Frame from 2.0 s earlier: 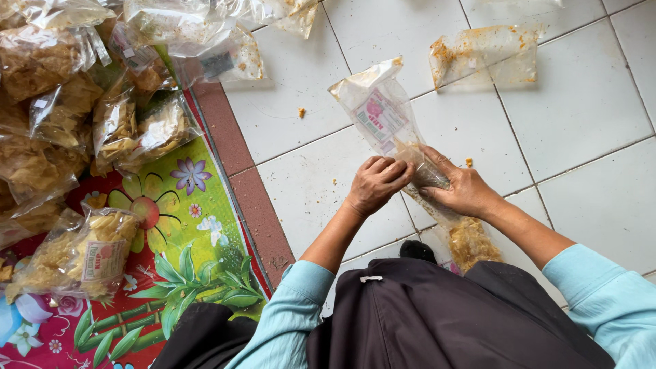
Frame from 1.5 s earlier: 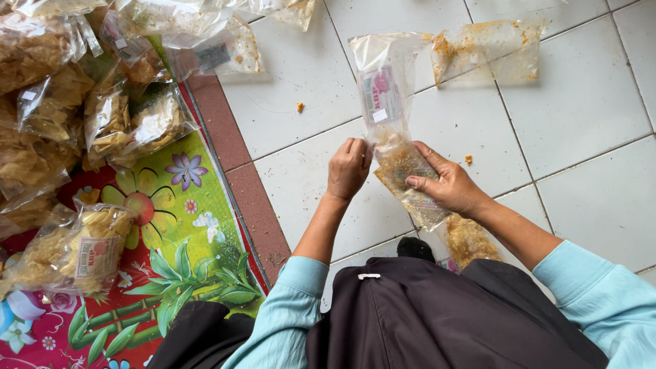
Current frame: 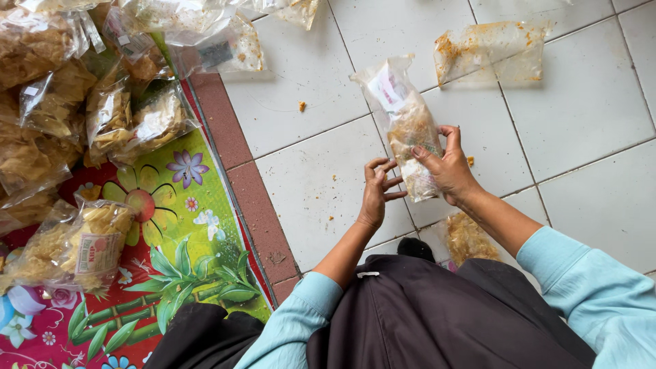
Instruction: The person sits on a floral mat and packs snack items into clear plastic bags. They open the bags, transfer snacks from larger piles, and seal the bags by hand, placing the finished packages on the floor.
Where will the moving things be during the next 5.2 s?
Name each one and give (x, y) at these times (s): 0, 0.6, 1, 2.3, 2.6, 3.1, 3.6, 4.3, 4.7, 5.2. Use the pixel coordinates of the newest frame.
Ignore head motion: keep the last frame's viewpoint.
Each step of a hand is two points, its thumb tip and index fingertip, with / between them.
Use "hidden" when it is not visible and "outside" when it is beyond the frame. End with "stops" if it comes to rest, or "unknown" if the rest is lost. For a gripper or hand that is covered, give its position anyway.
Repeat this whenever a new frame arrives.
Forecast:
rolled bundle of plastic bags: (406, 128) (375, 130) (373, 127) (385, 139) (398, 148) (393, 146) (391, 156) (342, 127) (55, 290) hidden
clear bag with orange stains: (489, 54) (489, 54) (489, 54) (489, 54) (489, 54) (489, 54) (489, 54) (489, 54) (490, 60) (415, 99)
left hand: (388, 174)/(387, 161) (369, 160)/(377, 147) (370, 157)/(379, 147) (387, 166)/(389, 168) (397, 172)/(394, 178) (401, 164)/(396, 176) (410, 180)/(396, 191) (322, 129)/(311, 148) (107, 290)/(103, 300) (125, 307)/(117, 312)
right hand: (415, 150)/(431, 134) (407, 162)/(393, 145) (409, 160)/(393, 141) (415, 172)/(426, 157) (414, 189)/(424, 138) (417, 180)/(414, 152) (407, 179)/(417, 164) (429, 134)/(431, 106) (500, 60)/(510, 34) (420, 100)/(424, 66)

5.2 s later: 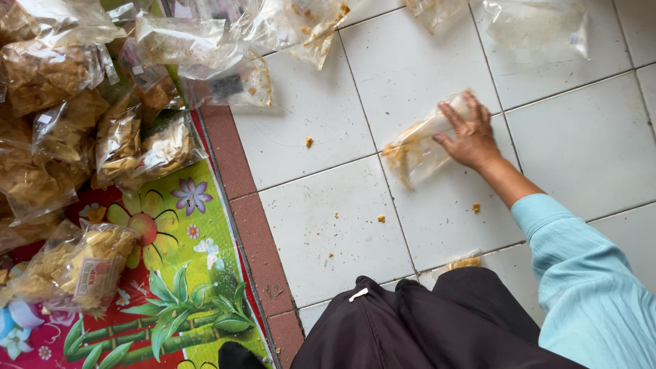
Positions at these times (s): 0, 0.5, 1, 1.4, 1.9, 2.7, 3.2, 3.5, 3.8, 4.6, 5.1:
clear bag with orange stains: (428, 141) (314, 213) (323, 216) (326, 187) (333, 183) (257, 202) (248, 201) (249, 199) (260, 196) (277, 208) (272, 211)
clear bag with dark label: (228, 84) (228, 84) (228, 84) (228, 84) (228, 84) (228, 84) (213, 93) (216, 124) (256, 203) (280, 210) (277, 215)
left hand: (125, 333)/(118, 337) (277, 171)/(272, 169) (280, 180)/(283, 184) (290, 195)/(293, 200) (305, 217)/(304, 223) (288, 252)/(274, 238) (283, 250)/(269, 237) (284, 251)/(270, 238) (286, 255)/(272, 242) (268, 251)/(263, 251) (285, 255)/(269, 249)
right hand: (433, 140)/(440, 106) (350, 151)/(356, 135) (310, 161)/(315, 164) (299, 148)/(300, 143) (327, 225)/(312, 199) (248, 139)/(238, 136) (246, 110)/(242, 110) (239, 159)/(236, 156) (261, 262)/(246, 254) (278, 235)/(259, 222) (284, 231)/(265, 215)

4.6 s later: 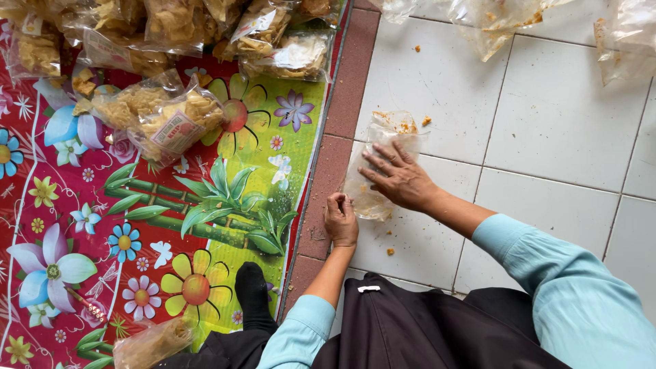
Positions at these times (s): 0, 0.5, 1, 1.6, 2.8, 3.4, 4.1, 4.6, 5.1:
clear bag with dark label: (379, 169) (378, 171) (379, 171) (400, 170) stops
greasy clear plastic bag: (400, 8) (400, 8) (400, 8) (400, 8) (514, 189) (516, 221) (489, 158) (402, 165) (407, 173)
left hand: (346, 199)/(341, 197) (368, 212)/(357, 199) (376, 230)/(381, 220) (384, 231)/(387, 212) (382, 231)/(389, 212) (383, 230)/(390, 212) (397, 231)/(407, 213) (397, 231)/(399, 213) (385, 218)/(387, 205)
right hand: (373, 191)/(362, 169) (372, 190)/(362, 166) (373, 190)/(361, 166) (356, 54)/(345, 31) (571, 155)/(559, 149) (510, 282)/(531, 244) (475, 206)/(476, 194) (391, 202)/(393, 182) (394, 203)/(411, 158)

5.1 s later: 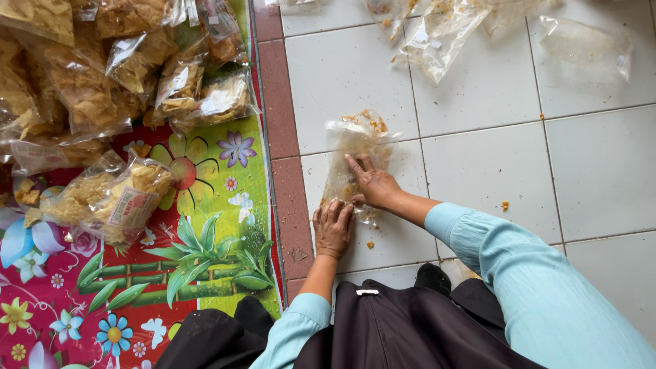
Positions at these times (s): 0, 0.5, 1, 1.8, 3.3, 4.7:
crinkled clear bag with white sticker: (439, 39) (439, 39) (437, 33) (359, 166) (370, 157) (359, 159)
smudged clear bag with white sticker: (504, 15) (504, 15) (504, 15) (504, 15) (504, 15) (426, 154)
left hand: (353, 214)/(350, 202) (356, 216)/(354, 201) (356, 212)/(354, 197) (355, 214)/(348, 207) (370, 216)/(363, 189) (366, 216)/(360, 189)
right hand: (355, 197)/(353, 153) (388, 123)/(387, 116) (434, 93)/(428, 81) (375, 144)/(384, 135) (383, 181)/(377, 162) (426, 148)/(462, 114)

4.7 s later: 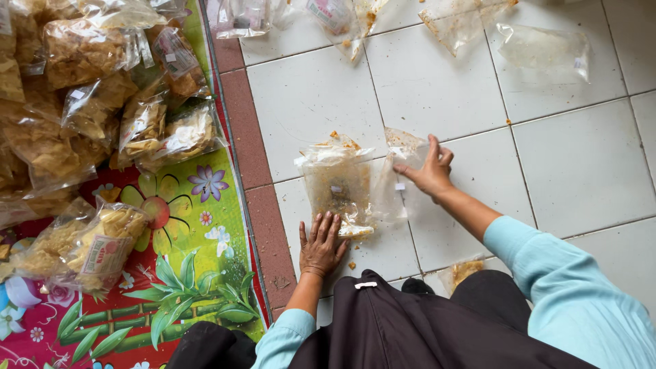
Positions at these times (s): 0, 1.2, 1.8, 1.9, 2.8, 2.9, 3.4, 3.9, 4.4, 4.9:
smudged clear bag with white sticker: (398, 176) (341, 198) (336, 190) (340, 191) (341, 186) (341, 186) (341, 186) hidden hidden hidden
clean clear bag with white sticker: (543, 53) (543, 53) (543, 53) (543, 53) (543, 53) (550, 47) (475, 85) (330, 190) (336, 181) (340, 172)
left hand: (347, 242)/(338, 216) (341, 228)/(336, 216) (338, 228)/(336, 213) (340, 229)/(336, 212) (348, 235)/(335, 216) (349, 234)/(336, 215) (347, 229)/(334, 210) (348, 229)/(334, 208) (344, 220)/(339, 205) (345, 219)/(344, 201)
right hand: (397, 171)/(427, 135) (338, 196)/(342, 157) (322, 152)/(324, 150) (327, 153)/(329, 148) (503, 71)/(530, 43) (485, 83)/(509, 58) (460, 121)/(460, 118) (361, 229)/(357, 224) (345, 230)/(341, 213) (333, 190)/(319, 163)

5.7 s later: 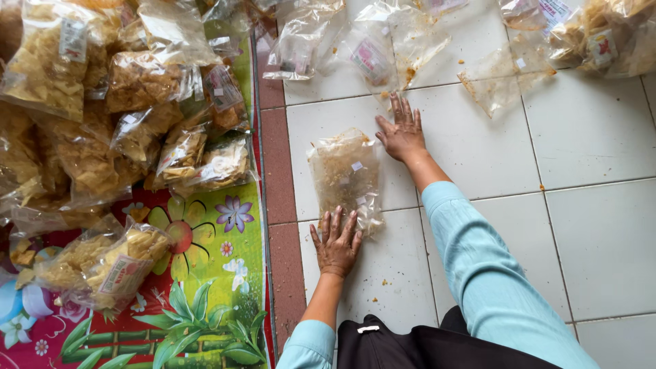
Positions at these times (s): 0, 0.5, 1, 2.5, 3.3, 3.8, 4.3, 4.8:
clear bag with pink label: (372, 62) (400, 108) (434, 116) (352, 198) (342, 194) stops
crumb-speckled clear bag with white sticker: (502, 79) (502, 79) (502, 79) (502, 79) (510, 66) (427, 219) (417, 205) (337, 231)
left hand: (360, 235)/(355, 213) (358, 230)/(352, 209) (360, 233)/(354, 213) (346, 241)/(342, 222) (344, 245)/(340, 224) (343, 244)/(339, 223) (346, 243)/(341, 222) (351, 246)/(336, 223)
right hand: (378, 135)/(378, 117) (393, 162)/(397, 163) (415, 161)/(431, 130) (350, 250)/(336, 224) (470, 116)/(492, 83) (401, 198)/(401, 167) (429, 199)/(434, 182) (375, 194)/(369, 195)

